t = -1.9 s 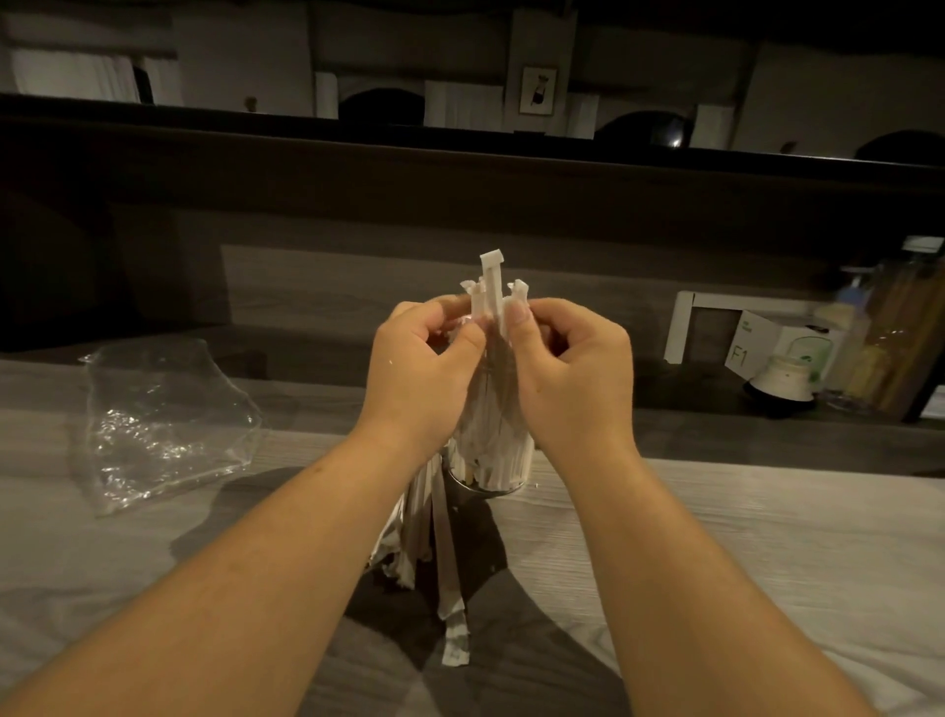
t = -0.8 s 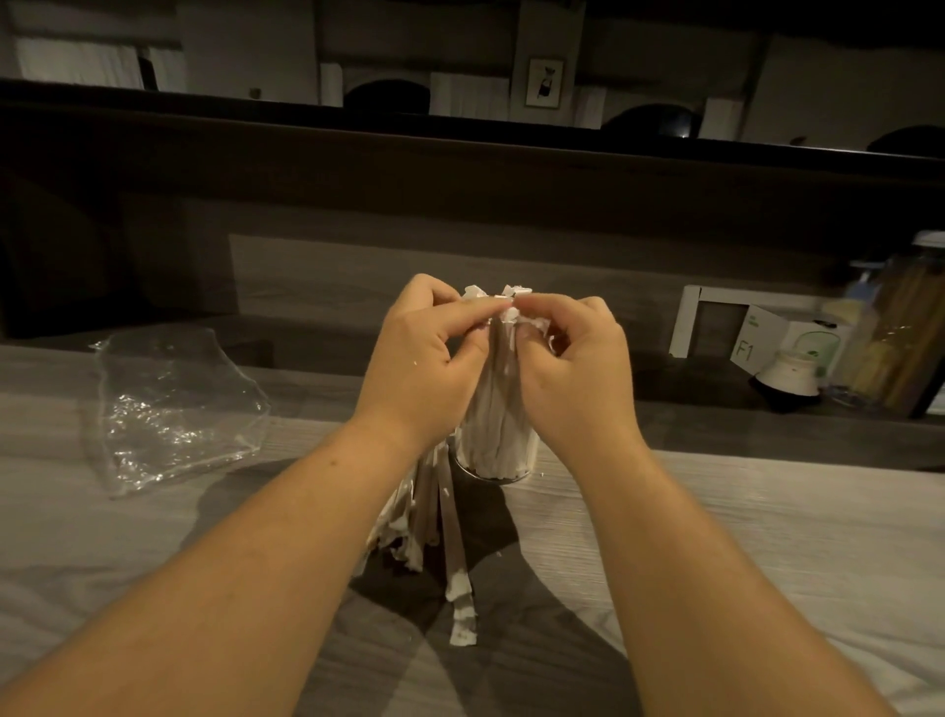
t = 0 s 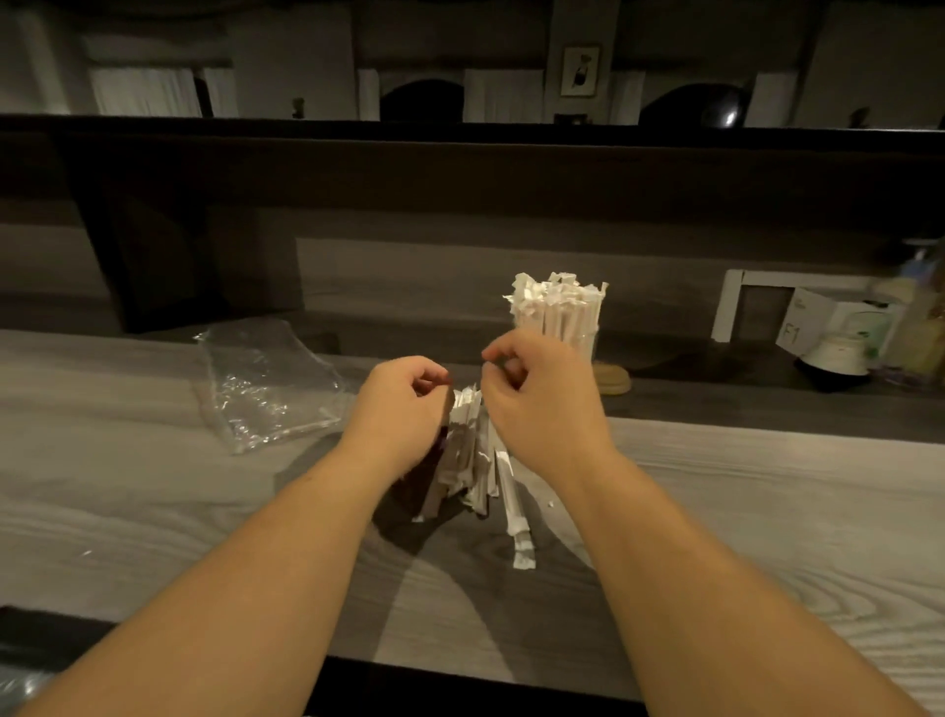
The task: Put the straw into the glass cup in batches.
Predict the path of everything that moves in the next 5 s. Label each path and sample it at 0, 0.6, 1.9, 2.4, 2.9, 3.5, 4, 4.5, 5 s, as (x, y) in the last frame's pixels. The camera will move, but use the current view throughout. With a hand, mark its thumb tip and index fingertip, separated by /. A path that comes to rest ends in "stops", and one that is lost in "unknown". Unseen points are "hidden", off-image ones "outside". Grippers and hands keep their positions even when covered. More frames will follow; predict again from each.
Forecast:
bunch of paper-wrapped straws: hidden (455, 436) (429, 389) (412, 348) (422, 373) (414, 330) (452, 297) (488, 277) (535, 251)
bunch of paper-wrapped straws: hidden (485, 455) (499, 426) (520, 368) (523, 386) (578, 335) (644, 305) (658, 302) (599, 265)
left hand: (443, 384)/(457, 383) (479, 423)/(453, 436) (440, 383)/(446, 372) (439, 313)/(446, 341) (442, 347)/(446, 381) (441, 297)/(451, 327) (485, 261)/(495, 287) (522, 252)/(527, 275) (555, 226)/(547, 253)
right hand: (489, 365)/(480, 351) (479, 439)/(491, 452) (482, 427)/(482, 422) (485, 340)/(483, 369) (488, 335)/(493, 390) (586, 266)/(556, 332) (656, 237)/(649, 283) (659, 242)/(645, 291) (573, 215)/(583, 263)

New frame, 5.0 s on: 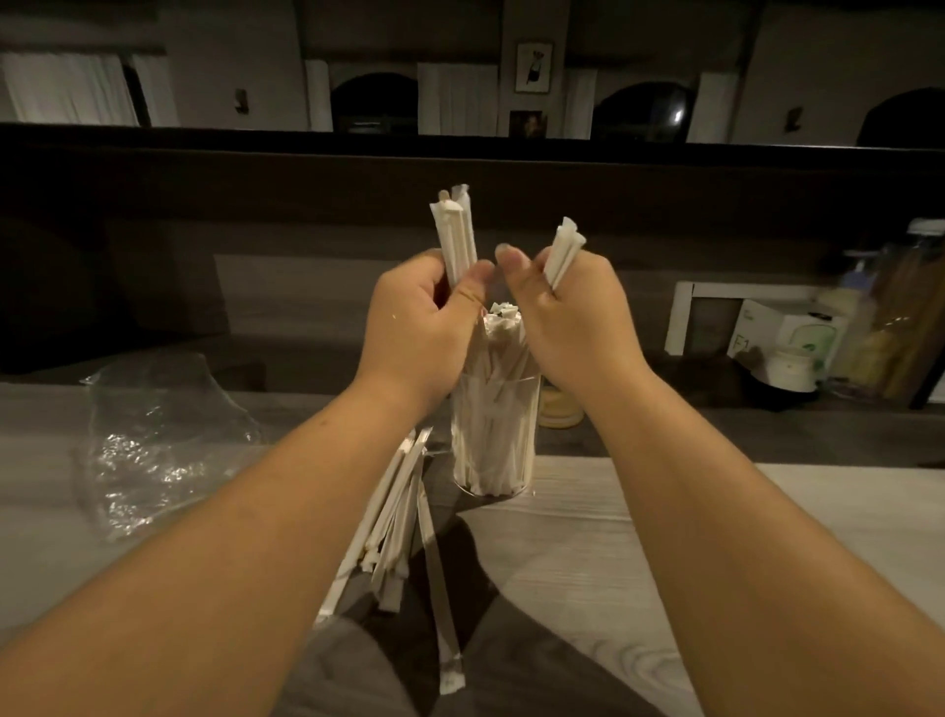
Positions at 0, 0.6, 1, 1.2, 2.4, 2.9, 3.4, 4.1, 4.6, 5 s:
bunch of paper-wrapped straws: (464, 288) (469, 327) (477, 380) (478, 387) hidden hidden hidden hidden hidden hidden
bunch of paper-wrapped straws: (536, 303) (504, 392) hidden hidden hidden hidden hidden hidden hidden hidden
bunch of paper-wrapped straws: hidden hidden hidden hidden hidden hidden (377, 507) (360, 496) (362, 488) (350, 462)
left hand: (484, 260)/(478, 290) (479, 287)/(485, 285) (487, 336)/(492, 330) (478, 334)/(479, 285) (433, 355)/(426, 300) (366, 462)/(374, 461) (399, 488)/(379, 495) (368, 487)/(357, 491) (359, 482)/(341, 508) (357, 456)/(361, 466)
right hand: (504, 247)/(519, 300) (526, 304)/(512, 294) (508, 338)/(485, 297) (509, 348)/(490, 299) (514, 342)/(551, 285) (462, 460)/(488, 425) (395, 501)/(405, 509) (418, 508)/(424, 518) (427, 519)/(435, 527) (404, 511)/(418, 536)

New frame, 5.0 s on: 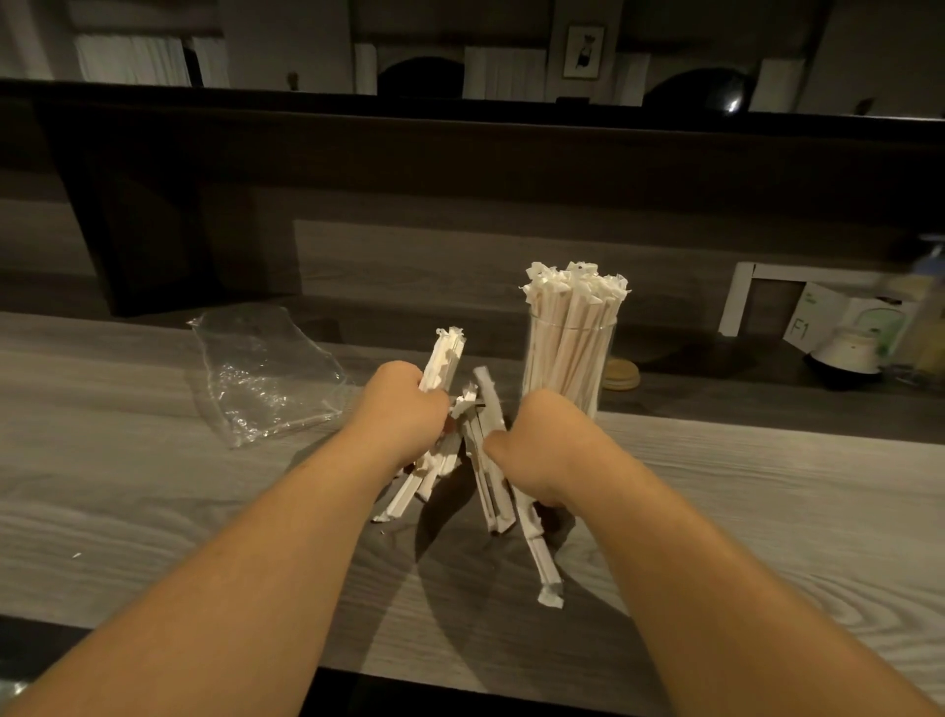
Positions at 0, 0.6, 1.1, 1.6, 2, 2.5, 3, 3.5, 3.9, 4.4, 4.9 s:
bunch of paper-wrapped straws: (431, 399) (431, 400) (428, 365) (421, 362) (416, 373) (438, 331) (485, 259) (482, 281) (499, 271) (568, 246) (585, 270)
bunch of paper-wrapped straws: (514, 473) (521, 496) (514, 403) (524, 398) (538, 386) (639, 340) (700, 300) (677, 297) (666, 300) (657, 277) (623, 300)
left hand: (438, 393)/(441, 404) (438, 396)/(444, 402) (434, 357)/(442, 359) (443, 329)/(449, 337) (428, 320)/(447, 363) (426, 273)/(459, 325) (475, 202)/(505, 250) (483, 237)/(511, 274) (521, 235)/(525, 265) (559, 250)/(556, 249) (561, 283)/(570, 289)
right hand: (487, 439)/(500, 460) (498, 463)/(499, 462) (498, 392)/(492, 396) (483, 352)/(482, 384) (499, 336)/(499, 391) (647, 273)/(616, 334) (712, 234)/(667, 288) (637, 256)/(644, 281) (624, 259)/(632, 292) (618, 241)/(632, 277) (610, 246)/(604, 268)

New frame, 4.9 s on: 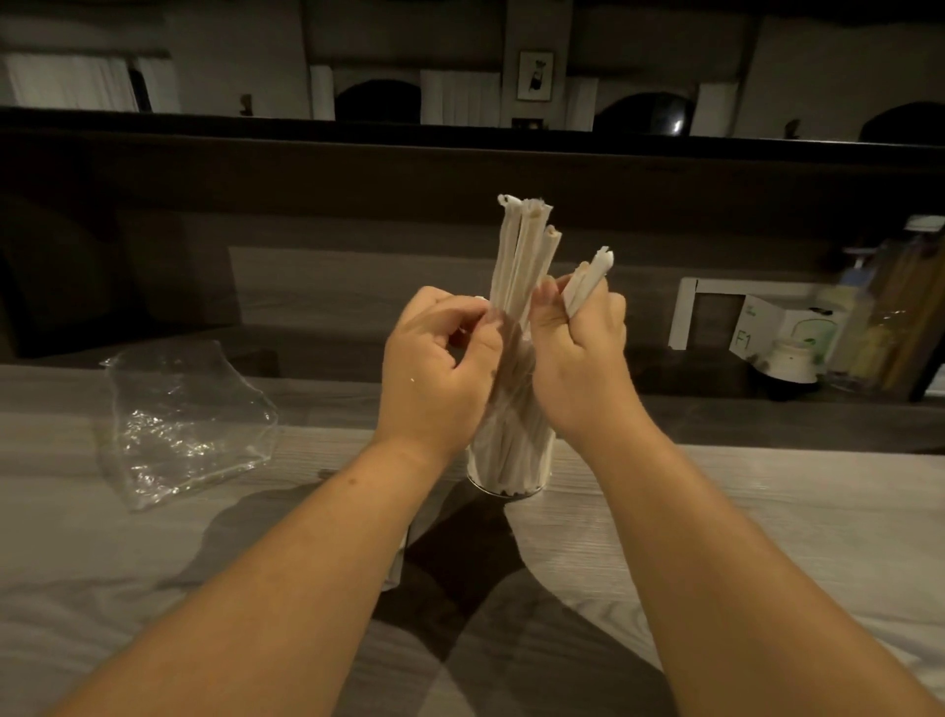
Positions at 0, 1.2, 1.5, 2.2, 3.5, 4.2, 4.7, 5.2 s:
bunch of paper-wrapped straws: (515, 300) (520, 320) (520, 329) (518, 354) hidden hidden hidden hidden
bunch of paper-wrapped straws: (402, 544) (402, 544) (402, 544) (402, 544) (402, 544) (402, 544) (374, 517) (381, 519)
left hand: (492, 314)/(501, 320) (510, 332)/(508, 334) (511, 335)/(514, 333) (506, 338)/(510, 326) (411, 332)/(444, 347) (374, 410)/(380, 432) (370, 449)/(382, 455) (387, 462)/(394, 463)
right hand: (539, 274)/(538, 295) (530, 305)/(522, 311) (523, 310)/(515, 312) (532, 305)/(519, 310) (497, 330)/(472, 294) (460, 359)/(445, 318) (404, 445)/(400, 387) (415, 486)/(394, 453)

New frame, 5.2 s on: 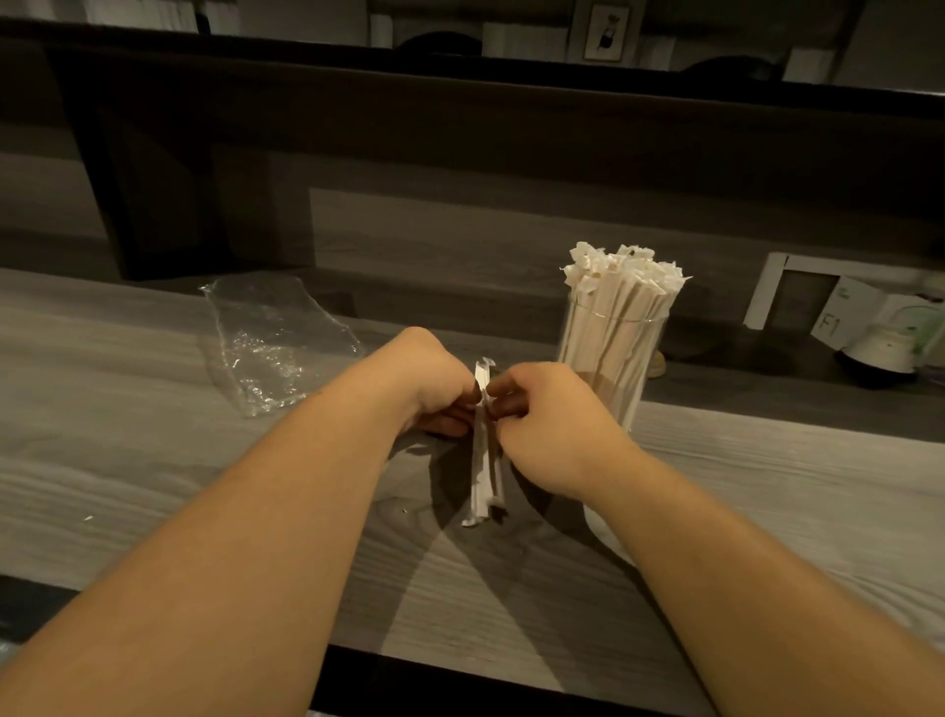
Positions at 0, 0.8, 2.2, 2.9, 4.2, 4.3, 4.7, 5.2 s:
bunch of paper-wrapped straws: (483, 444) (472, 413) (483, 317) (508, 259) (673, 193) (675, 190) (709, 222) (679, 240)
left hand: (471, 400)/(478, 402) (476, 407)/(489, 393) (466, 276)/(487, 286) (483, 251)/(517, 285) (586, 216)/(594, 251) (597, 210)/(598, 252) (641, 229)/(634, 230) (631, 147)/(639, 81)
right hand: (500, 424)/(480, 392) (506, 403)/(498, 368) (533, 335)/(502, 356) (549, 322)/(534, 334) (627, 316)/(616, 309) (624, 319)/(611, 312) (621, 321)/(614, 321) (612, 318)/(609, 310)

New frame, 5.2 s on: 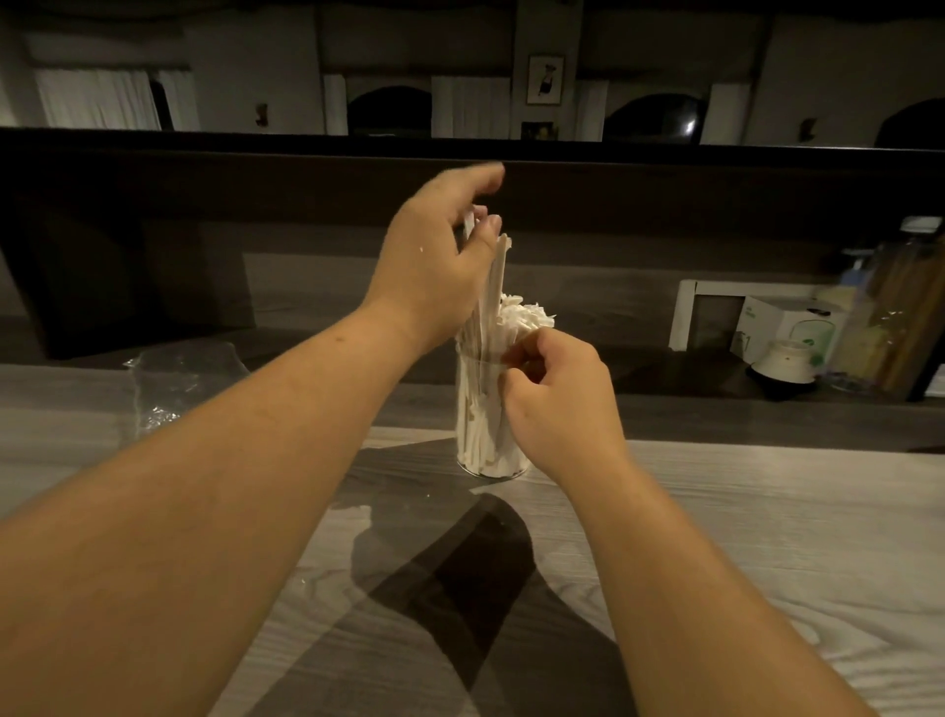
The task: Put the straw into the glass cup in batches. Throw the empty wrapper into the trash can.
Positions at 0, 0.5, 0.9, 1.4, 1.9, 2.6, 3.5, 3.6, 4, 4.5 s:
bunch of paper-wrapped straws: (484, 319) (485, 374) (491, 386) hidden hidden hidden hidden hidden hidden hidden
clear plastic wrapper: (183, 387) (183, 387) (183, 387) (183, 387) (183, 387) (183, 387) (231, 425) (215, 442) (213, 343) (150, 402)
left hand: (490, 219)/(492, 161) (494, 294)/(510, 269) (494, 305)/(515, 277) (509, 300)/(522, 325) (397, 289)/(410, 270) (159, 389)/(167, 368) (163, 413)/(167, 379) (148, 408)/(162, 403) (159, 404)/(157, 407) (114, 485)/(105, 433)
right hand: (502, 368)/(496, 362) (503, 370)/(493, 366) (518, 357)/(512, 349) (530, 323)/(519, 300) (476, 312)/(516, 249) (205, 392)/(225, 335) (301, 410)/(268, 392) (284, 411)/(269, 382) (256, 390)/(261, 419) (227, 465)/(227, 425)

